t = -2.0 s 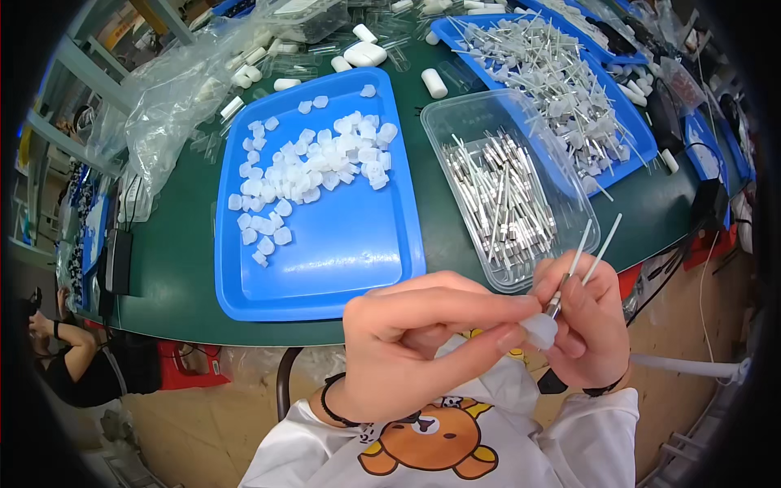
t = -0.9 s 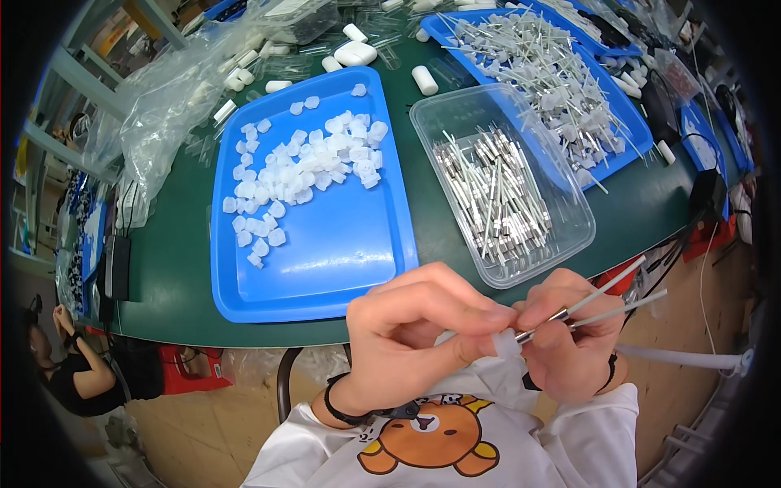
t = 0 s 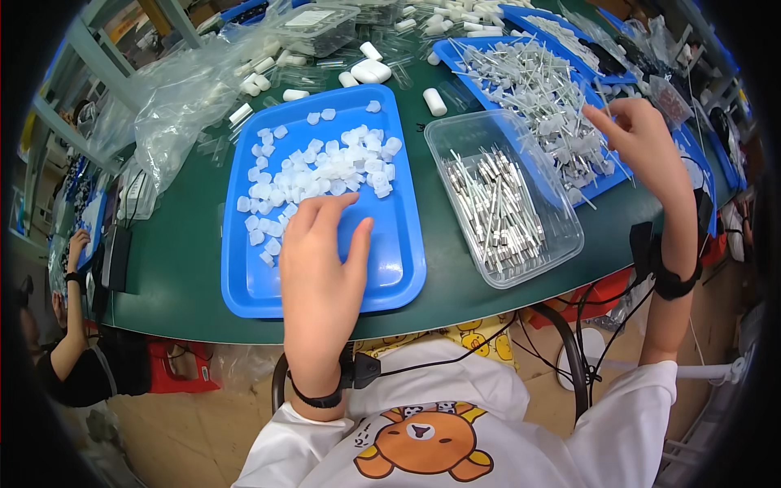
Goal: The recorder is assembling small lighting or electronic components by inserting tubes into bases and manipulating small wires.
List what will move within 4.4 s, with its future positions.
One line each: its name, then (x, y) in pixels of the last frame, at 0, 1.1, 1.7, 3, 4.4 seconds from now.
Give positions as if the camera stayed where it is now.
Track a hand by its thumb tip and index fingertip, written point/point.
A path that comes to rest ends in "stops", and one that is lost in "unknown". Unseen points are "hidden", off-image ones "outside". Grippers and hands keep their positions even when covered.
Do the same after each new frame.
thin white tube with metal end: (605, 107) (611, 260) (631, 333) (577, 402) (569, 402)
translucent white plastic base: (383, 189) (387, 200) (489, 285) (517, 343) (510, 349)
left hand: (360, 224)/(352, 201) (383, 211)/(377, 194) (480, 311)/(478, 261) (495, 366)/(494, 342) (493, 360)/(493, 341)
right hand: (594, 114)/(611, 121) (592, 281)/(587, 264) (595, 364)/(604, 318) (519, 416)/(569, 380) (511, 415)/(555, 384)

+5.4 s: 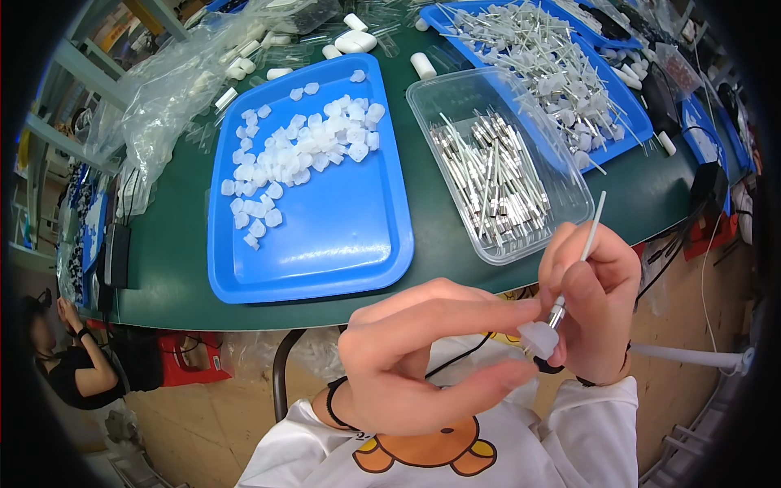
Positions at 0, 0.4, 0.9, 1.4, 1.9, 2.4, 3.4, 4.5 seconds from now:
thin white tube with metal end: (582, 259) (565, 253) (588, 271) (592, 259) hidden hidden hidden hidden
translucent white plastic base: (538, 338) (540, 329) (518, 341) (520, 318) hidden hidden hidden hidden
translucent white plastic base: hidden hidden hidden hidden hidden hidden (399, 208) (478, 270)
thin white tube with metal end: hidden hidden hidden hidden hidden hidden (518, 119) (606, 228)
thin white tube with metal end: hidden hidden hidden hidden hidden hidden (535, 128) (620, 222)
left hand: (508, 350)/(517, 311) (505, 337)/(514, 304) (498, 342)/(501, 312) (491, 304)/(494, 269) (325, 205)/(304, 165) (311, 204)/(309, 196) (399, 232)/(383, 222) (470, 297)/(468, 237)
right hand: (551, 274)/(559, 274) (542, 268)/(541, 273) (535, 316)/(548, 290) (550, 278)/(550, 266) (611, 143)/(611, 119) (502, 203)/(533, 198) (517, 123)/(523, 153) (564, 269)/(543, 231)

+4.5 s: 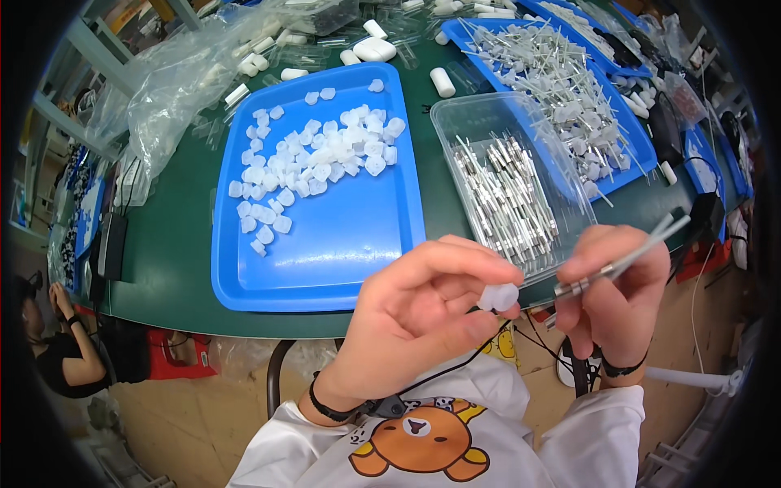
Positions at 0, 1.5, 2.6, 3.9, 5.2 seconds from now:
translucent white plastic base: (498, 296) (503, 335) (504, 340) (532, 324) hidden
thin white tube with metal end: (616, 264) (595, 373) (585, 377) (560, 258) hidden
thin white tube with metal end: (628, 259) (600, 375) hidden (574, 278) (612, 71)
left hand: (490, 321)/(491, 265) (484, 360)/(500, 315) (487, 362)/(505, 314) (502, 328)/(506, 303) (377, 206)/(365, 175)
right hand: (576, 299)/(560, 263) (519, 374)/(552, 335) (517, 369)/(540, 333) (545, 280)/(539, 301) (594, 80)/(618, 99)

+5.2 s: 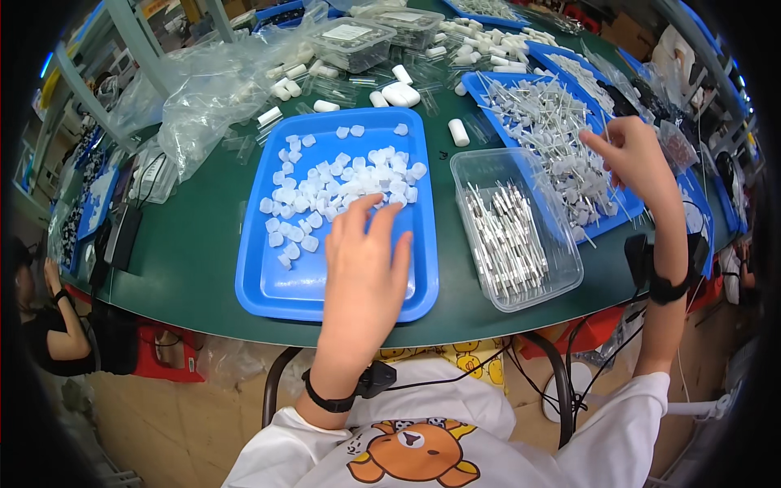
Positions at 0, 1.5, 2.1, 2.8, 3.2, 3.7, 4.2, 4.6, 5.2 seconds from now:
thin white tube with metal end: (605, 132) (596, 250) (611, 272) (594, 314) (597, 334) (593, 342) (589, 340) (592, 324) (588, 374)
left hand: (399, 237)/(393, 209) (406, 245)/(404, 237) (432, 303)/(428, 279) (524, 368)/(533, 331) (547, 361)/(535, 338) (550, 377)/(530, 355) (549, 376)/(528, 356) (528, 357)/(533, 325) (488, 351)/(522, 326)
right hand: (589, 140)/(608, 156) (583, 266)/(578, 243) (595, 280)/(598, 266) (564, 324)/(583, 308) (589, 356)/(598, 321) (596, 366)/(595, 328) (595, 362)/(590, 330) (599, 342)/(589, 308) (546, 390)/(580, 356)

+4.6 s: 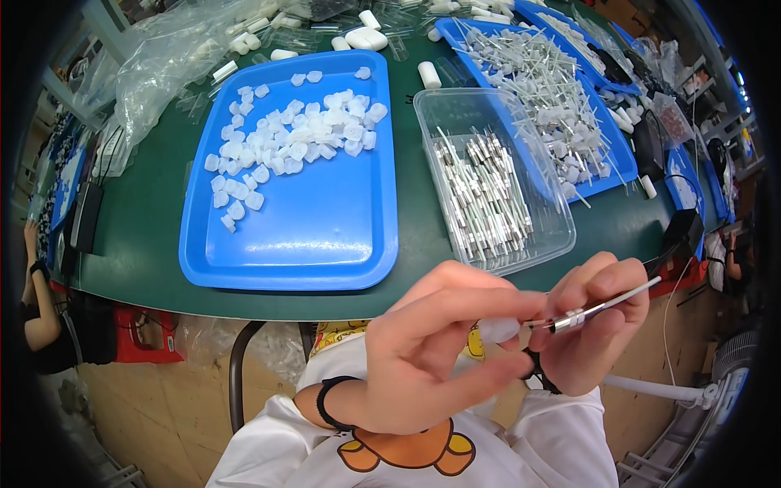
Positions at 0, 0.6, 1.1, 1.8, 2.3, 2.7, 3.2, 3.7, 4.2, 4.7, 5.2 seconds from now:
thin white tube with metal end: (603, 306) (595, 375) (583, 384) (585, 385) (591, 357) (587, 365) (585, 368) (579, 371) (579, 367) (569, 379) (584, 358)
translucent white plastic base: (498, 328) (493, 337) (494, 335) (497, 336) (490, 338) (487, 338) (484, 337) (483, 337) (479, 330) (477, 334) (488, 340)
left hand: (516, 346)/(524, 303) (461, 339)/(509, 305) (462, 337)/(507, 304) (469, 328)/(504, 318) (470, 331)/(507, 319) (461, 331)/(499, 318) (455, 331)/(494, 314) (457, 331)/(493, 316) (450, 334)/(496, 306) (462, 343)/(485, 309) (477, 360)/(497, 313)
right hand: (613, 333)/(596, 284) (537, 389)/(588, 352) (529, 391)/(574, 364) (518, 393)/(564, 363) (513, 386)/(566, 344) (515, 382)/(557, 350) (525, 371)/(550, 350) (513, 386)/(550, 362) (524, 373)/(552, 350) (512, 383)/(533, 365) (514, 363)/(537, 334)

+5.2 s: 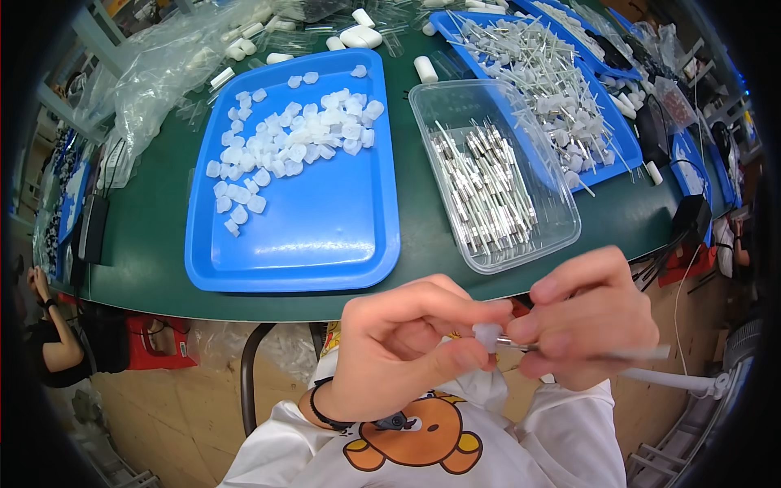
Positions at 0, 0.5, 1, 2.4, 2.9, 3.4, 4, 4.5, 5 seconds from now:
thin white tube with metal end: (586, 353) (561, 275) (544, 278) hidden hidden hidden hidden hidden hidden
translucent white plastic base: (487, 335) (508, 339) (509, 345) hidden hidden hidden hidden hidden hidden
translucent white plastic base: hidden hidden hidden hidden hidden hidden hidden (391, 267) (421, 295)
thin white tube with metal end: hidden hidden hidden hidden hidden hidden (536, 217) (548, 323) (566, 329)
left hand: (476, 357)/(495, 308) (487, 364)/(473, 316) (481, 346)/(468, 327) (265, 205)/(258, 181) (262, 213)/(260, 187) (262, 212)/(257, 192) (263, 197)/(265, 182) (387, 241)/(416, 254) (483, 338)/(484, 306)
right hand: (515, 359)/(535, 329) (541, 285)/(540, 281) (541, 285)/(531, 279) (598, 92)/(609, 86) (471, 190)/(492, 176) (485, 182)/(501, 187) (514, 212)/(519, 181) (531, 300)/(510, 274) (495, 330)/(530, 322)

